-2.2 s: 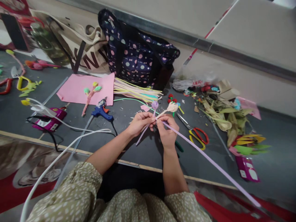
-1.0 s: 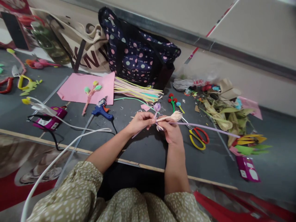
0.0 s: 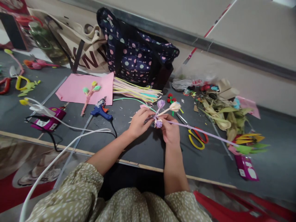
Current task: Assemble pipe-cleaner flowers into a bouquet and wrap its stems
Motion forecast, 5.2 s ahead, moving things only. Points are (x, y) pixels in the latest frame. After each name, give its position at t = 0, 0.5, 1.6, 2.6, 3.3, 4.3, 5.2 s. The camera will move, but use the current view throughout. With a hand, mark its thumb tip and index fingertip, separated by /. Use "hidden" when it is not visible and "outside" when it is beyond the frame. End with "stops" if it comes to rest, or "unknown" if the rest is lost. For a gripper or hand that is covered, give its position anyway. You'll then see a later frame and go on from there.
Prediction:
long lilac pipe cleaner: (200, 130) (203, 138) (197, 155) (196, 126) (204, 137) (203, 144) (206, 155)
left hand: (154, 120)/(156, 116) (152, 117)/(152, 119) (154, 116)/(153, 116) (155, 123)/(154, 122) (156, 121)/(150, 118) (152, 119)/(154, 116) (155, 119)/(154, 119)

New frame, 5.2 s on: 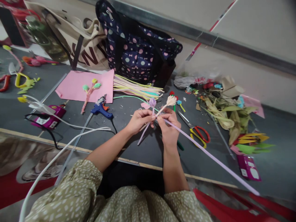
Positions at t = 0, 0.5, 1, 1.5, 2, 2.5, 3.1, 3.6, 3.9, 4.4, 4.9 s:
long lilac pipe cleaner: (209, 155) (200, 127) (212, 144) (201, 125) (191, 121) (208, 135) (206, 139) (208, 141) (202, 127) (200, 122) (195, 124)
left hand: (156, 118)/(154, 118) (156, 120)/(154, 122) (157, 118)/(156, 116) (157, 121)/(156, 121) (155, 123)/(155, 125) (157, 121)/(158, 115) (157, 117)/(153, 118) (157, 119)/(155, 118) (157, 121)/(155, 120) (155, 123)/(154, 123) (153, 123)/(153, 125)
right hand: (159, 117)/(159, 118) (158, 119)/(160, 122) (160, 116)/(161, 118) (157, 120)/(158, 121) (158, 123)/(158, 123) (161, 116)/(161, 118) (158, 116)/(157, 118) (159, 117)/(159, 118) (159, 119)/(159, 119) (157, 124)/(158, 122) (156, 122)/(156, 122)

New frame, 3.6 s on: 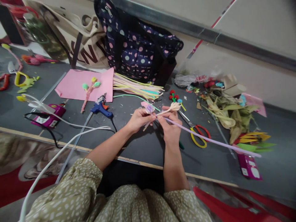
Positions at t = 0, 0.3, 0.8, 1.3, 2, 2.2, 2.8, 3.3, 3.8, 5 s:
purple and cream pipe-cleaner flower bunch: (155, 115) (156, 116) (156, 121) (155, 120) (160, 115) (158, 114) (155, 113) (154, 117) (154, 119) (161, 113)
long lilac pipe cleaner: (209, 140) (203, 126) (201, 121) (196, 123) (204, 125) (207, 128) (205, 135) (194, 123) (186, 119) (201, 125)
left hand: (157, 118)/(155, 117) (157, 119)/(155, 119) (155, 122)/(154, 122) (153, 122)/(153, 124) (156, 120)/(155, 115) (154, 119)/(156, 116) (157, 116)/(155, 117) (157, 119)/(155, 118) (155, 122)/(155, 122) (156, 119)/(157, 114)
right hand: (159, 116)/(159, 117) (159, 118)/(159, 118) (157, 123)/(159, 121) (156, 121)/(156, 121) (162, 114)/(162, 116) (159, 115)/(158, 117) (159, 115)/(159, 117) (158, 117)/(159, 119) (158, 120)/(159, 120) (162, 113)/(163, 116)

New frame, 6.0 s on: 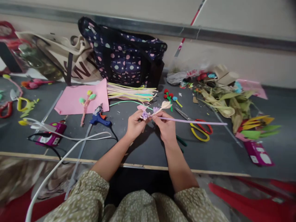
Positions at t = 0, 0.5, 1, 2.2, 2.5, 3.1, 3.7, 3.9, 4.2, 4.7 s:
long lilac pipe cleaner: (191, 121) (188, 120) (190, 115) (180, 116) (184, 118) (189, 123) (189, 119) (190, 119) (188, 118) (183, 118)
left hand: (151, 118)/(150, 120) (152, 120)/(149, 118) (153, 120)/(151, 120) (149, 118)/(153, 114) (148, 118)/(152, 115) (150, 116)/(150, 118) (150, 115)/(152, 119) (147, 111)/(151, 118) (152, 118)/(152, 118) (151, 117)/(151, 118)

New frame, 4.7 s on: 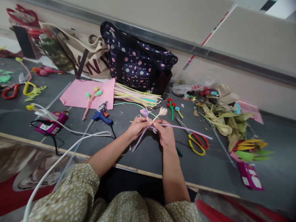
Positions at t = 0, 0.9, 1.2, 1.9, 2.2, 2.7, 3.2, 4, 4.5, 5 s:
long lilac pipe cleaner: (184, 128) (184, 131) (184, 130) (185, 133) (182, 135) (183, 139) (189, 143) (189, 138) (187, 135) (187, 136)

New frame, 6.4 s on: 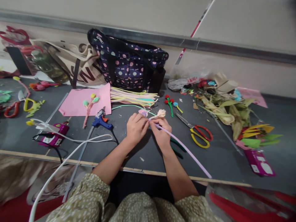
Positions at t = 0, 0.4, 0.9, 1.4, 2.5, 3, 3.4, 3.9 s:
purple and cream pipe-cleaner flower bunch: (150, 117) (152, 118) (154, 127) (154, 135) (151, 123) (150, 123) (151, 125) (157, 120)
long lilac pipe cleaner: (184, 147) (189, 132) (191, 127) (191, 124) (195, 133) (192, 127) (188, 124) (200, 129)
left hand: (149, 122)/(149, 122) (152, 122)/(152, 124) (154, 128)/(154, 129) (156, 135)/(155, 135) (151, 123)/(153, 123) (153, 123)/(150, 123) (153, 125)/(151, 126) (155, 126)/(149, 118)
right hand: (151, 121)/(150, 123) (154, 122)/(155, 123) (155, 126)/(157, 125) (157, 132)/(158, 132) (154, 121)/(154, 124) (154, 122)/(155, 124) (154, 123)/(155, 125) (160, 118)/(160, 121)

